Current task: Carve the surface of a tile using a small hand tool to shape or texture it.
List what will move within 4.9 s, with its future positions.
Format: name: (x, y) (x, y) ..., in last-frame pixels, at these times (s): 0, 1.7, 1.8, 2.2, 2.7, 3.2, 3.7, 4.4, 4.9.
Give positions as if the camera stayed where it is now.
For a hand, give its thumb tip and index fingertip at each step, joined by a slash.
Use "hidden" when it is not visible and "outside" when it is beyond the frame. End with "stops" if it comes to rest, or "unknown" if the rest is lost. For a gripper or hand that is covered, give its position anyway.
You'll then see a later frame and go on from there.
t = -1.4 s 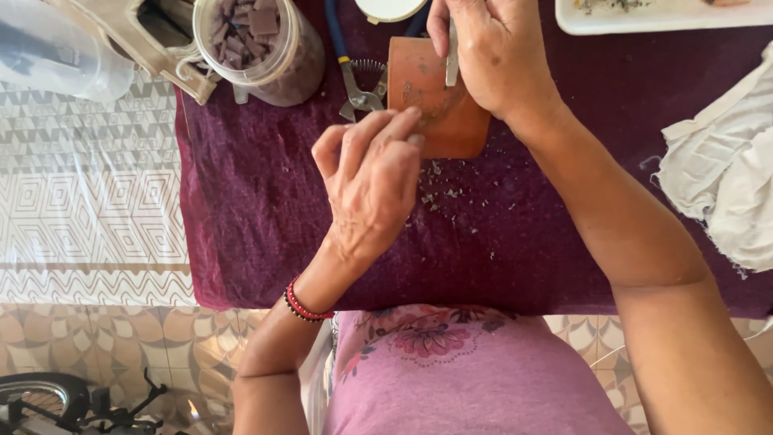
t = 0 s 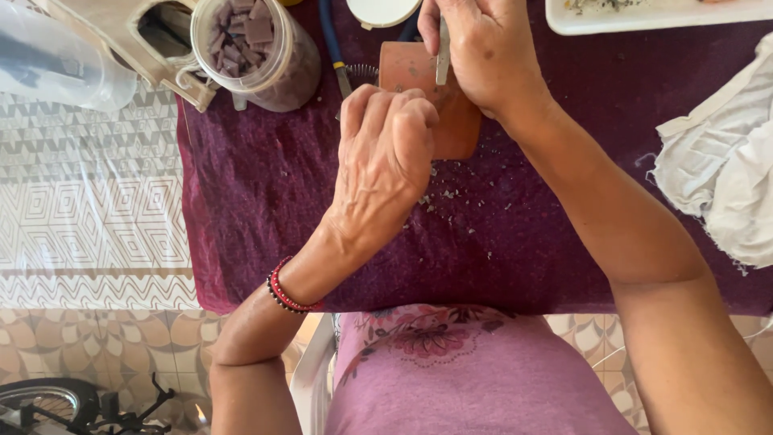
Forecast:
terracotta pot: (430, 97) (432, 115) (436, 107) (428, 95) (431, 90) (432, 93) (435, 99) stops
flat metal scraping tool: (443, 54) hidden (470, 16) (473, 52) (490, 18) (497, 26) (500, 40) stops
left hand: (407, 115)/(427, 122) (345, 122)/(358, 118) (352, 114)/(372, 110) (434, 151)/(420, 119) (435, 145)/(421, 132) (438, 147)/(425, 131) (440, 153)/(426, 132) stops

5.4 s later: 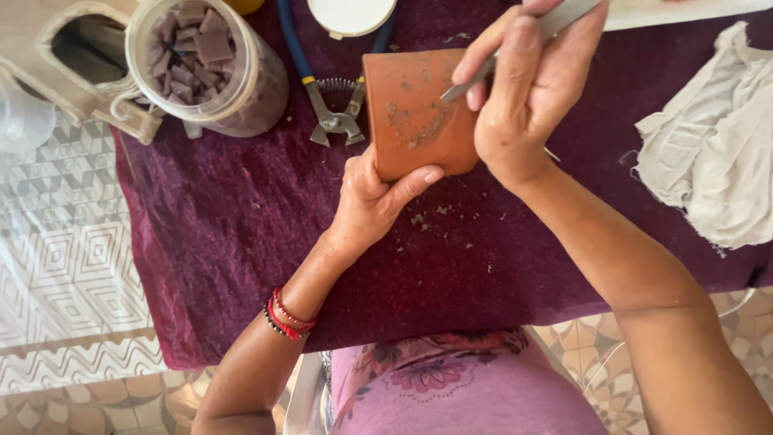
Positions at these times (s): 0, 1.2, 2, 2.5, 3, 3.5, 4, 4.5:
flat metal scraping tool: (519, 46) (511, 52) (499, 54) (489, 66) (537, 56) (508, 61) (521, 56) (513, 57)
right hand: (516, 21)/(513, 17) (507, 28)/(512, 26) (494, 31)/(495, 20) (476, 50)/(475, 42) (535, 27)/(545, 4) (500, 33)/(497, 37) (514, 27)/(523, 16) (504, 32)/(523, 14)

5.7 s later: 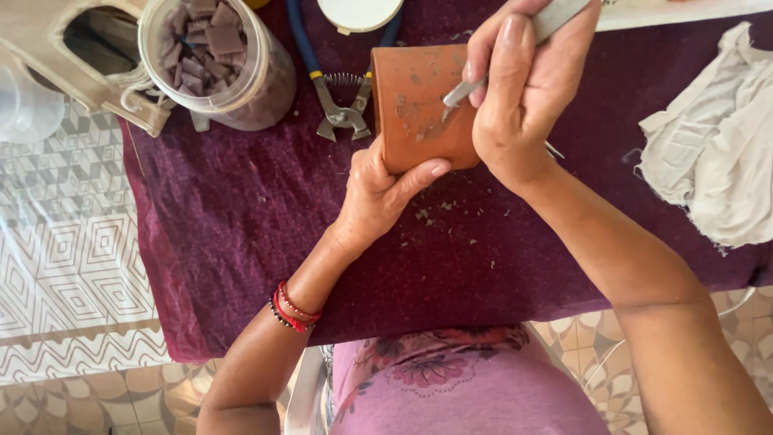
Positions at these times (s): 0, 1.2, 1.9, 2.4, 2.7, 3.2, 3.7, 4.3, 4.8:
terracotta pot: (428, 108) (430, 107) (456, 111) stops
left hand: (441, 166)/(426, 138) (442, 165)/(426, 135) (466, 121)/(465, 90) (459, 107)/(456, 120) (437, 109)/(448, 115) (471, 182)/(446, 173) (468, 110)/(469, 122) (460, 110)/(456, 119) (464, 167)/(459, 164)
right hand: (506, 22)/(509, 14) (496, 31)/(495, 24) (564, 3)/(550, 6) (565, 8)/(546, 18) (564, 10)/(545, 16) (565, 6)/(547, 18) (566, 7)/(547, 17) (568, 12)/(550, 18) (562, 9)/(545, 13)

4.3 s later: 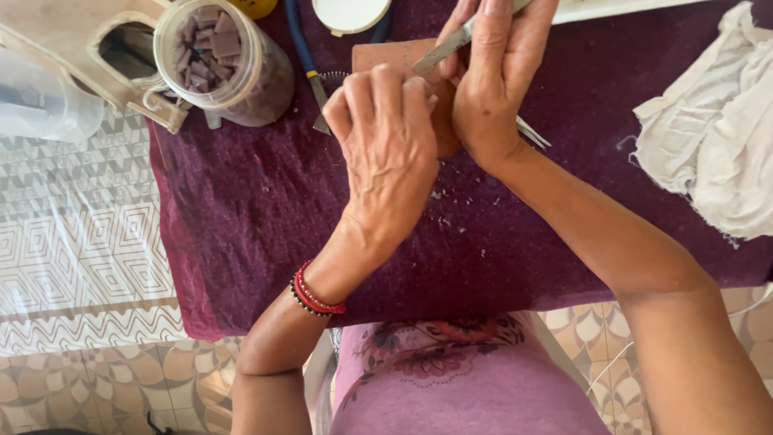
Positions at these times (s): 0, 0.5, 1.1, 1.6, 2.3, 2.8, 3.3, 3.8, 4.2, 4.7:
left hand: (419, 95)/(418, 105) (429, 150)/(425, 148) (450, 133)/(422, 80) (429, 143)/(428, 111) (417, 149)/(426, 140) (424, 89)/(427, 99) (408, 88)/(412, 104) (415, 98)/(415, 102) (414, 100)/(414, 106) (408, 106)/(406, 115)

